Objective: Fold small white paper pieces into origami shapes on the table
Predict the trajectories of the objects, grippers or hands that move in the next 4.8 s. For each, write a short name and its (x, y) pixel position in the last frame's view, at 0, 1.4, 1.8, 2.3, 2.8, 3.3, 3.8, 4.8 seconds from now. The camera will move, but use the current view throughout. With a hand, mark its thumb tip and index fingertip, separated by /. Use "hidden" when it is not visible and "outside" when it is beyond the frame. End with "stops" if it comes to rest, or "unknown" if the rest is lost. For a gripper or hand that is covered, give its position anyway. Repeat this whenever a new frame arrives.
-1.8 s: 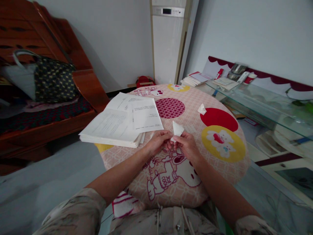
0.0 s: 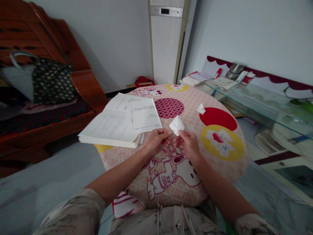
small folded white paper: (177, 125) (176, 134) (176, 136) (170, 133) (171, 135) (171, 134) (174, 139) (173, 142)
left hand: (174, 133)/(171, 136) (173, 134)/(170, 133) (172, 135)/(168, 132) (169, 133)/(166, 125) (170, 134)/(168, 127) (167, 132)/(167, 130) (171, 137)/(166, 142) (168, 139)/(168, 140)
right hand: (179, 131)/(177, 137) (180, 131)/(179, 132) (178, 133)/(176, 133) (175, 134)/(175, 141) (174, 137)/(175, 143) (175, 139)/(175, 129) (178, 137)/(183, 145) (179, 141)/(179, 145)

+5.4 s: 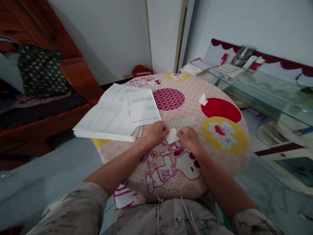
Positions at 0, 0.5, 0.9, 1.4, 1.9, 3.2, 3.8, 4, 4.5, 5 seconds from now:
left hand: (168, 131)/(165, 134) (168, 132)/(172, 131) (172, 142)/(175, 135) (173, 142)/(176, 135) (173, 142)/(176, 135) (163, 132)/(167, 125) (168, 134)/(167, 131) (171, 134)/(168, 132) (172, 127)/(167, 130) (171, 126)/(168, 130)
right hand: (178, 134)/(179, 137) (177, 133)/(179, 136) (179, 137)/(180, 138) (182, 139)/(182, 137) (183, 137)/(181, 135) (174, 134)/(171, 131) (176, 131)/(173, 128) (178, 127)/(176, 125) (177, 130)/(179, 136) (178, 129)/(181, 138)

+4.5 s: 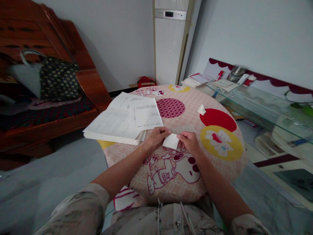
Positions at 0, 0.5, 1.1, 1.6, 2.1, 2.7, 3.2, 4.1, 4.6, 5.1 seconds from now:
small folded white paper: (171, 141) (172, 137) (171, 133) (172, 138) (174, 144) stops
left hand: (173, 132)/(169, 136) (172, 132)/(169, 135) (170, 130)/(170, 123) (171, 135)/(171, 125) (172, 138)/(175, 139) (174, 148)/(174, 145) (169, 144)/(168, 147) (168, 141)/(166, 144) stops
right hand: (177, 135)/(179, 142) (178, 135)/(181, 143) (176, 138)/(177, 143) (175, 144)/(176, 149) (181, 144)/(177, 144) (180, 144)/(176, 146) unknown

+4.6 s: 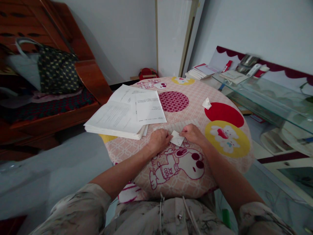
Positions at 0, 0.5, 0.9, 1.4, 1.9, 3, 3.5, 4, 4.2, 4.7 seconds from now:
small folded white paper: (177, 138) (177, 138) (178, 138) (178, 138) (178, 138) (174, 140) (173, 140) (176, 139) (177, 138) (176, 130)
left hand: (171, 136)/(167, 138) (169, 135)/(167, 137) (174, 142)/(176, 143) (173, 143)/(176, 144) (172, 142)/(177, 142) (162, 133)/(170, 133) (162, 132)/(169, 131) (169, 138)/(175, 136) (173, 145)/(179, 136) (172, 129)/(173, 133)
right hand: (180, 134)/(183, 137) (180, 134)/(182, 136) (180, 134)/(183, 136) (182, 136)/(183, 135) (181, 132)/(177, 131) (172, 138)/(172, 137) (169, 139)/(171, 137) (179, 135)/(176, 134) (184, 132)/(178, 131) (180, 132)/(181, 135)

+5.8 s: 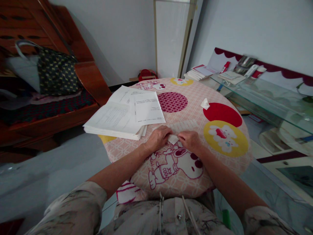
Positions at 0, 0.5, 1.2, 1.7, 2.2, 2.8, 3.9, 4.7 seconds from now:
left hand: (168, 136)/(172, 136) (166, 136)/(170, 138) (170, 139)/(171, 137) (175, 136)/(174, 137) (177, 137)/(175, 138) (177, 136)/(174, 138) (178, 139)/(175, 140) (178, 140)/(175, 140)
right hand: (179, 137)/(178, 140) (181, 138)/(179, 139) (178, 140)/(179, 139) (180, 137)/(178, 132) (183, 135)/(179, 133) (181, 133)/(179, 134) (180, 133)/(180, 137) (179, 135)/(180, 137)

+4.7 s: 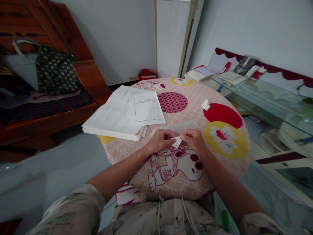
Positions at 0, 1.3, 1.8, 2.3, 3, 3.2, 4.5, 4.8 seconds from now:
small folded white paper: (177, 141) (176, 134) (177, 134) (176, 134) (177, 137) (176, 137) stops
left hand: (178, 141)/(175, 141) (174, 133)/(171, 134) (175, 133)/(172, 134) (174, 132)/(172, 133) (173, 130)/(172, 132) (174, 131)/(172, 133) (173, 133)/(171, 131) (173, 132)/(170, 132)

